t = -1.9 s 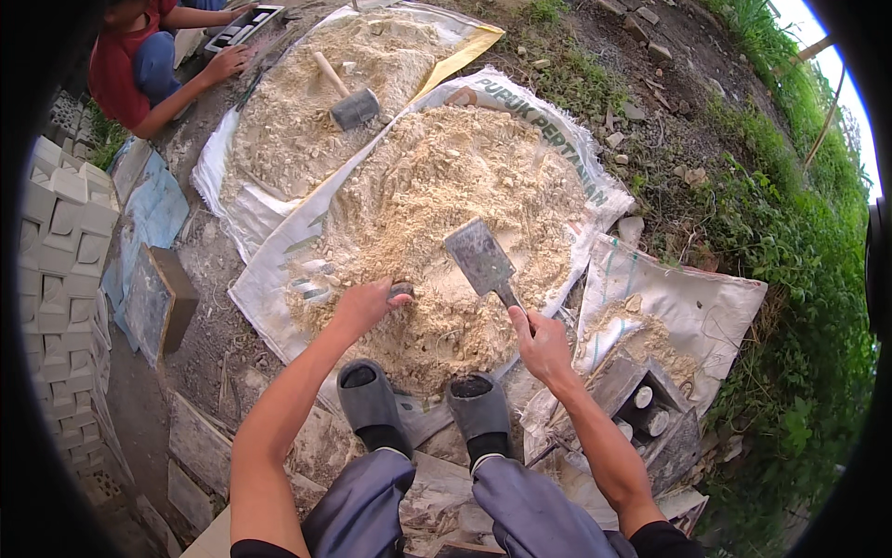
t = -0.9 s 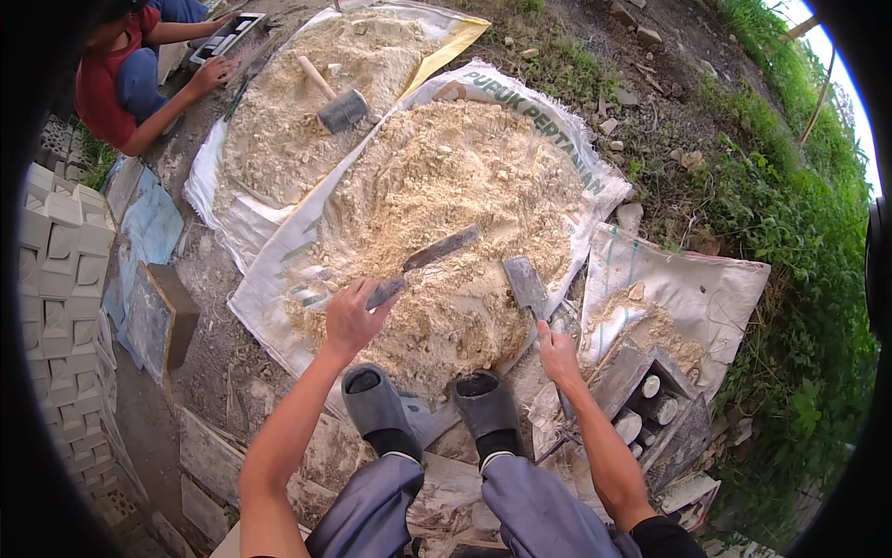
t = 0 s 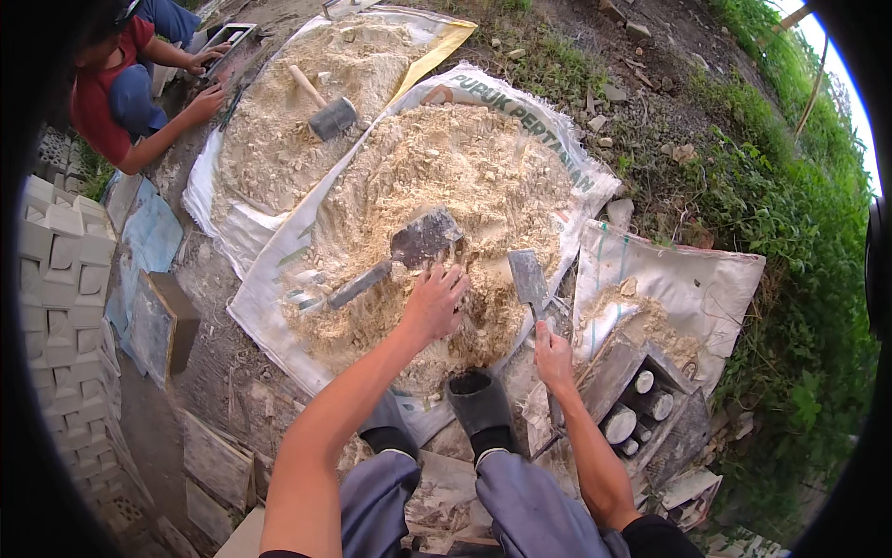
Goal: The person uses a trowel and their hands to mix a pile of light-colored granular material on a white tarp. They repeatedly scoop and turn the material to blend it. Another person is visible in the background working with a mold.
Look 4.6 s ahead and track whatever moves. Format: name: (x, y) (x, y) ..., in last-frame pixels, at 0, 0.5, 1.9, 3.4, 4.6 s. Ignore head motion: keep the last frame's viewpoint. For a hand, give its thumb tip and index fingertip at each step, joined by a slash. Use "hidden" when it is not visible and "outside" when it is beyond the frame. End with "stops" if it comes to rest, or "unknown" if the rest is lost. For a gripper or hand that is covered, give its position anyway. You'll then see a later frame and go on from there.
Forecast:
flat gray long-handled paddle: (534, 296) (528, 282) (518, 264) stops
left hand: (456, 311)/(465, 276) (444, 322)/(435, 265) (420, 303)/(424, 282) (384, 267)/(374, 274) (427, 291)/(419, 265)
right hand: (540, 323)/(539, 352) (532, 309)/(531, 335) (464, 301)/(467, 280) (455, 282)/(463, 291) (440, 271)/(452, 257)

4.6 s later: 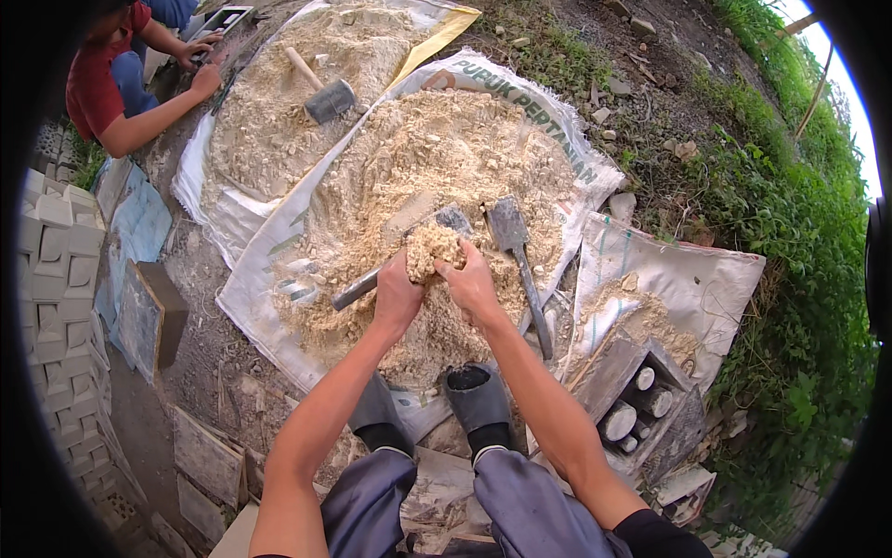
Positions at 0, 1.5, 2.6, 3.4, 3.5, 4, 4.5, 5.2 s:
flat gray long-handled paddle: (519, 255) (517, 245) (502, 284) (559, 281) (569, 252) (535, 293) (478, 264) (479, 287)
left hand: (426, 281)/(418, 255) (422, 243)/(405, 216) (408, 302)/(398, 287) (374, 295)/(363, 284) (368, 280)/(357, 272) (355, 385)/(347, 344) (359, 359)/(347, 322) (371, 330)/(345, 300)
right hand: (441, 261)/(453, 247) (519, 268)/(530, 249) (497, 295)/(510, 317) (550, 295)/(560, 279) (571, 266)/(579, 250) (572, 306)/(580, 304) (503, 293)/(514, 289) (489, 299)/(487, 312)

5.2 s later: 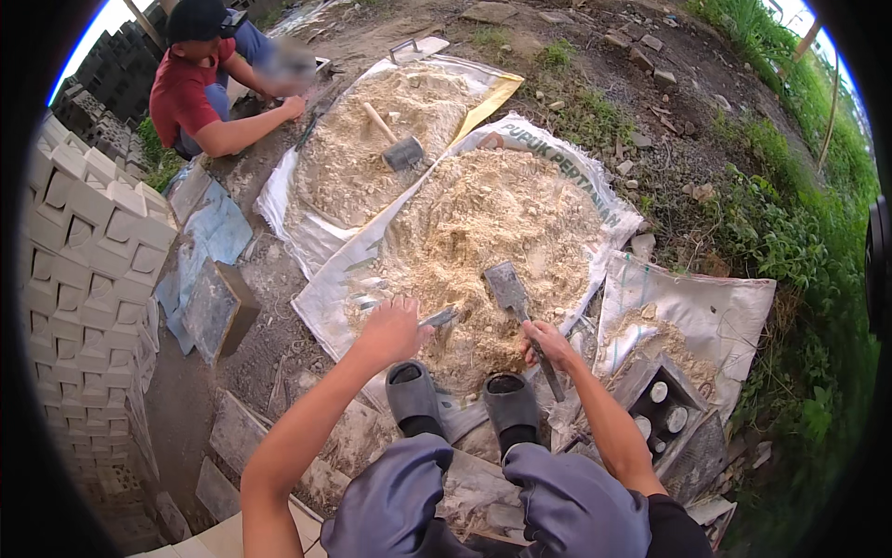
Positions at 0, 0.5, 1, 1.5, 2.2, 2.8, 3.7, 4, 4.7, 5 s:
flat gray long-handled paddle: (519, 311) (538, 286) (518, 301) (543, 301) (544, 311) (537, 305) (544, 309) (537, 276) (518, 287) (520, 294)
metal trowel with gray handle: (445, 317) (453, 313) (457, 311) (466, 277) (412, 271) (446, 302) (455, 284) (441, 269) (430, 265) (430, 265)
left hand: (429, 329)/(410, 306) (460, 323)/(440, 314) (461, 325)/(441, 320) (451, 306)/(437, 292) (415, 306)/(404, 312) (461, 327)/(444, 322) (460, 322)/(449, 320) (444, 286)/(436, 278) (476, 330)/(494, 311) (470, 306)/(481, 278)
right hand: (526, 321)/(525, 334) (536, 318)/(544, 323) (526, 331)/(535, 338) (550, 328)/(546, 347) (551, 333)/(546, 353) (546, 328)/(541, 347) (553, 330)/(544, 350) (539, 309)/(538, 326) (521, 309)/(528, 318) (554, 306)/(555, 297)

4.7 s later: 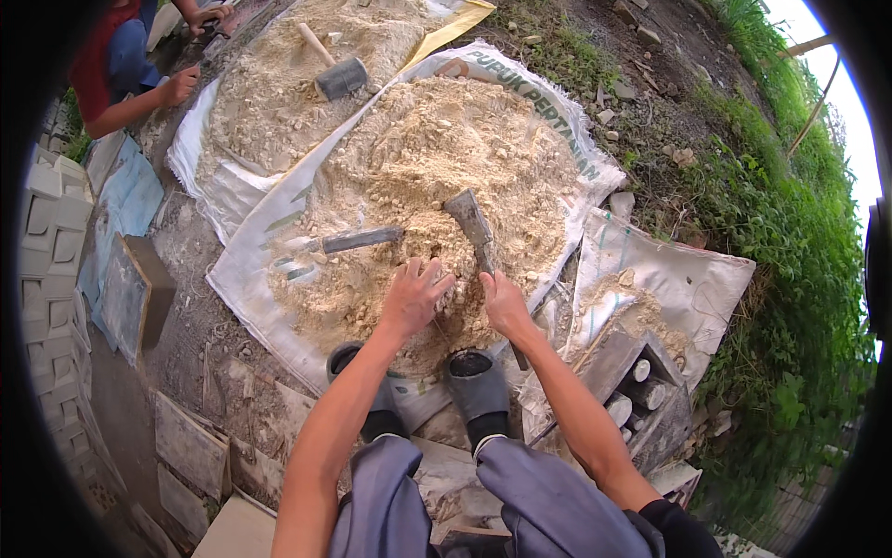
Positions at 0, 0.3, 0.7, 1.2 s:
left hand: (429, 299)/(450, 276) (423, 272)/(437, 238) (418, 271)/(417, 241) (415, 301)/(422, 274)
right hand: (484, 274)/(490, 283) (523, 270)/(524, 259) (517, 269)/(521, 263) (491, 285)/(501, 269)

